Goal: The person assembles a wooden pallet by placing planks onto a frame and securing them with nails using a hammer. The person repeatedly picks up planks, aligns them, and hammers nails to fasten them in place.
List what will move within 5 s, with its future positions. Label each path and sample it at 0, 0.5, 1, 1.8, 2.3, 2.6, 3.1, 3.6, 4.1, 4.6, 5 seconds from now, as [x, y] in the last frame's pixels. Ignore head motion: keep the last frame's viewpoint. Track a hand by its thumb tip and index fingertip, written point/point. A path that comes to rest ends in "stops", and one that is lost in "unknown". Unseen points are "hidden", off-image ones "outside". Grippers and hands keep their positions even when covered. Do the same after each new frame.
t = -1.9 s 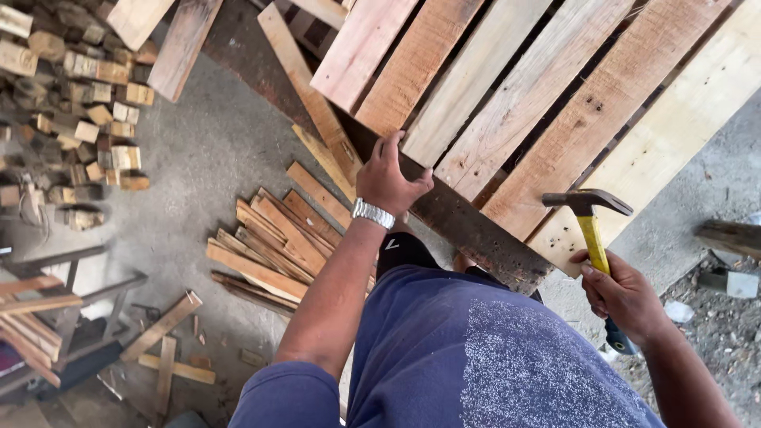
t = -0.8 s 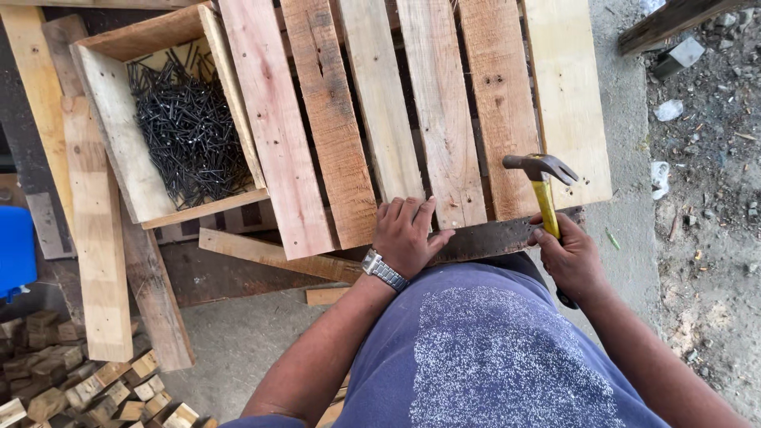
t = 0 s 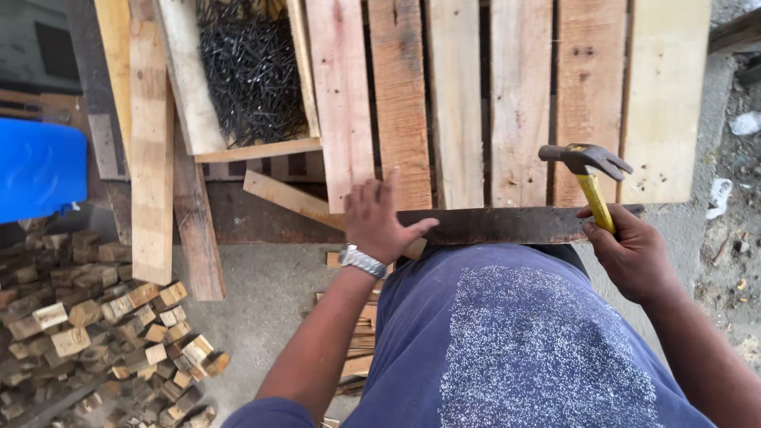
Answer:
yellow-handled claw hammer: [596, 202] [553, 203] [572, 297] [486, 275] [481, 275] [484, 274] [489, 275] [491, 280] [543, 268] [621, 298] [694, 294]
handful of dark nails: hidden hidden hidden hidden [232, 91] [215, 88] [232, 99] [251, 111] [275, 126] [524, 189] [567, 164]
left hand: [429, 216]/[392, 168] [440, 209]/[401, 166] [255, 72]/[237, 51] [220, 57]/[221, 63] [224, 77]/[228, 66] [200, 83]/[205, 68] [260, 99]/[252, 81] [216, 72]/[218, 74] [273, 116]/[275, 117] [545, 193]/[538, 195] [592, 168]/[586, 162]
right hand: [587, 226]/[580, 220] [554, 231]/[549, 224] [588, 316]/[584, 307] [491, 286]/[499, 285] [493, 308]/[496, 295] [500, 305]/[503, 292] [510, 306]/[513, 295] [502, 296]/[504, 285] [553, 294]/[558, 286] [640, 331]/[640, 314] [710, 336]/[710, 311]

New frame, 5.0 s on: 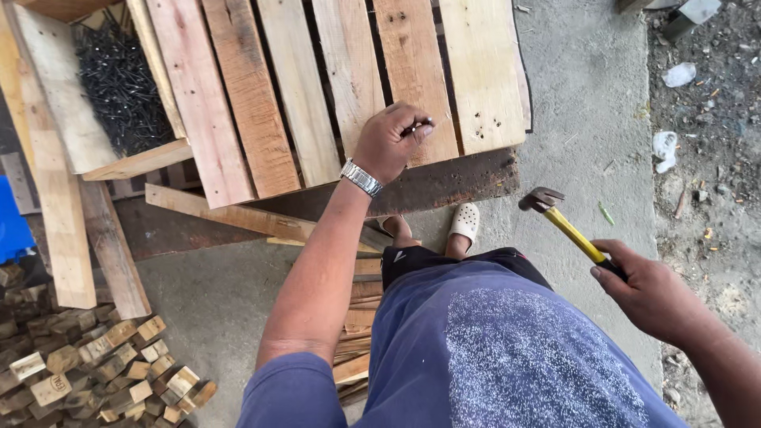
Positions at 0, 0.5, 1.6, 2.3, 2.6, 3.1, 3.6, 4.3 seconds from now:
yellow-handled claw hammer: [574, 235] [549, 207] [524, 177] [504, 183] [507, 180] [506, 175] [628, 141] [619, 124]
handful of dark nails: [413, 127] [423, 136] [429, 139] hidden hidden hidden hidden hidden
left hand: [434, 126]/[431, 122] [446, 139]/[443, 132] [441, 143]/[441, 135] [422, 152]/[423, 105] stops
right hand: [590, 273]/[593, 249] [560, 244]/[568, 234] [531, 214]/[537, 208] [524, 216]/[535, 212] [526, 214]/[536, 212] [525, 215]/[533, 215] [571, 193]/[577, 188] [552, 190]/[554, 191]

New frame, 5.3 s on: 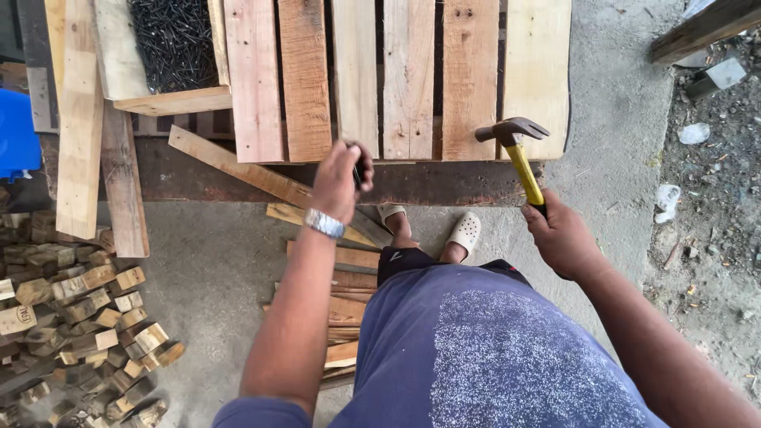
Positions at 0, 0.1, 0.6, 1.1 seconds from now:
yellow-handled claw hammer: [523, 172] [526, 174] [527, 180] [449, 243]
handful of dark nails: [357, 172] [373, 192] [374, 137] [419, 130]
left hand: [356, 148]/[363, 155] [366, 169]/[376, 172] [387, 141]/[396, 136] [423, 139]/[426, 136]
right hand: [526, 211]/[534, 212] [528, 210]/[536, 213] [525, 216]/[531, 221] [450, 270]/[456, 261]

